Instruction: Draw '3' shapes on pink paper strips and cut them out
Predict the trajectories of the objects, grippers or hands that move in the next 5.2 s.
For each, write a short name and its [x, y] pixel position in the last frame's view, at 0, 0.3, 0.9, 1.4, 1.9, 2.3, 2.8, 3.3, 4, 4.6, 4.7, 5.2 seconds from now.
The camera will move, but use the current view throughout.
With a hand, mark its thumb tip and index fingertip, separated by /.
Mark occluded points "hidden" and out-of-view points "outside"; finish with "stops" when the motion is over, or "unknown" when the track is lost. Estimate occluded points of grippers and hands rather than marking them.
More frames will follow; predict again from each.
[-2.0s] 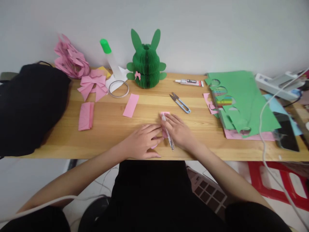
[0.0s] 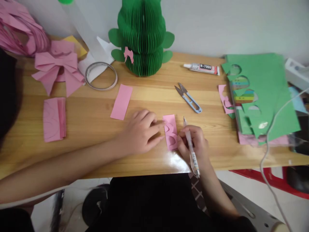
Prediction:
clear ballpoint pen: [191, 148] [190, 148] [186, 147] [186, 146] [186, 146] [182, 142] [181, 142] [180, 141] [179, 142] [176, 139] stops
left hand: [162, 134]/[164, 126] [164, 135]/[165, 124] [162, 132]/[164, 123] [162, 129]/[163, 122] [159, 128]/[162, 123] stops
right hand: [178, 137]/[182, 133] [177, 137]/[182, 134] [176, 136]/[181, 134] [176, 136]/[181, 134] [174, 136]/[181, 134] [174, 134]/[180, 131] [174, 133]/[178, 130] [174, 133]/[178, 131] [171, 132]/[177, 131] [172, 129]/[175, 127] stops

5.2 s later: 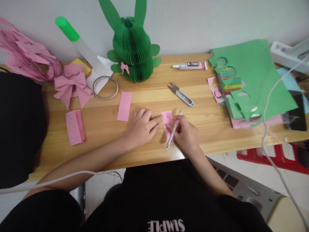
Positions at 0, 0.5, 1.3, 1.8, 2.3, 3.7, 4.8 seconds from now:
clear ballpoint pen: [174, 130] [174, 131] [173, 131] [185, 149] [178, 147] [176, 147] [186, 136]
left hand: [158, 123]/[162, 119] [158, 123]/[162, 119] [158, 123]/[162, 119] [158, 123]/[161, 118] [158, 123]/[161, 118] [156, 124]/[162, 119] [159, 130]/[164, 127]
right hand: [169, 122]/[172, 121] [169, 123]/[172, 121] [169, 124]/[172, 122] [178, 140]/[174, 136] [175, 141]/[168, 135] [173, 138]/[165, 133] [175, 126]/[171, 125]

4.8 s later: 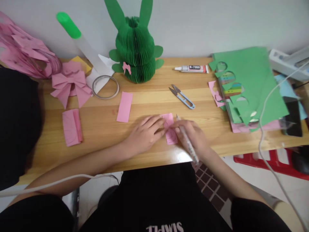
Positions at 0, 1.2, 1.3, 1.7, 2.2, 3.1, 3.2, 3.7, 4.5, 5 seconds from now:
clear ballpoint pen: [187, 139] [191, 115] [192, 115] [193, 113] [189, 113] [188, 112] [188, 112] [189, 111] [191, 113] [193, 115]
right hand: [176, 129]/[172, 128] [175, 109]/[170, 107] unknown

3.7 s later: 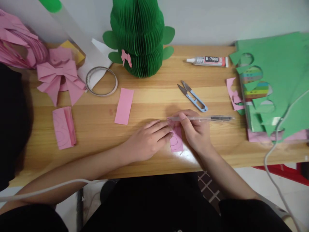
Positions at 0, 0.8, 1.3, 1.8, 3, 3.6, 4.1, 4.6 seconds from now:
clear ballpoint pen: [201, 118] [204, 120] [207, 122] [208, 123] [234, 131] [218, 142] [217, 143] [216, 149]
right hand: [180, 114]/[173, 119] [183, 116]/[177, 122] [185, 118]/[178, 124] [186, 120]/[180, 127] [201, 117]/[193, 117] [197, 130]/[191, 121] [196, 132]/[190, 124] [195, 135]/[191, 124]

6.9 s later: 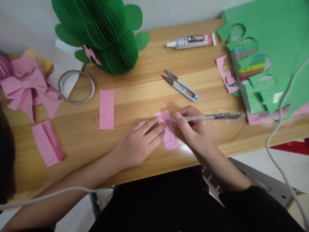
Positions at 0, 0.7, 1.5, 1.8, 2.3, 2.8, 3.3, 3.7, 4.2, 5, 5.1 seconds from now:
clear ballpoint pen: [205, 117] [207, 122] [203, 122] [206, 125] [205, 125] [204, 126] [205, 127] [204, 129] [206, 128] [194, 128] [193, 128]
right hand: [174, 114]/[175, 121] [175, 118]/[176, 124] [171, 118]/[172, 122] [175, 119]/[177, 125] [176, 119]/[177, 126] [176, 120]/[177, 128] [175, 123]/[176, 132] [173, 126]/[173, 132] [175, 125]/[176, 129] [164, 126]/[166, 124] [164, 126]/[165, 124]

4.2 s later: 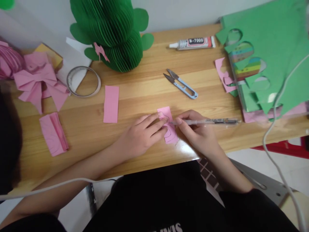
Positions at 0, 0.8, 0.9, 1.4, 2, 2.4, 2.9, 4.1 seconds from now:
clear ballpoint pen: [204, 122] [193, 122] [192, 122] [191, 125] [198, 126] [199, 127] [196, 127] [198, 124]
right hand: [176, 119]/[176, 124] [165, 120]/[167, 118] [166, 120]/[166, 119] [165, 121]/[164, 118] [170, 121]/[172, 123] [171, 123]/[173, 126] [167, 125]/[169, 126] [171, 120]/[175, 122]

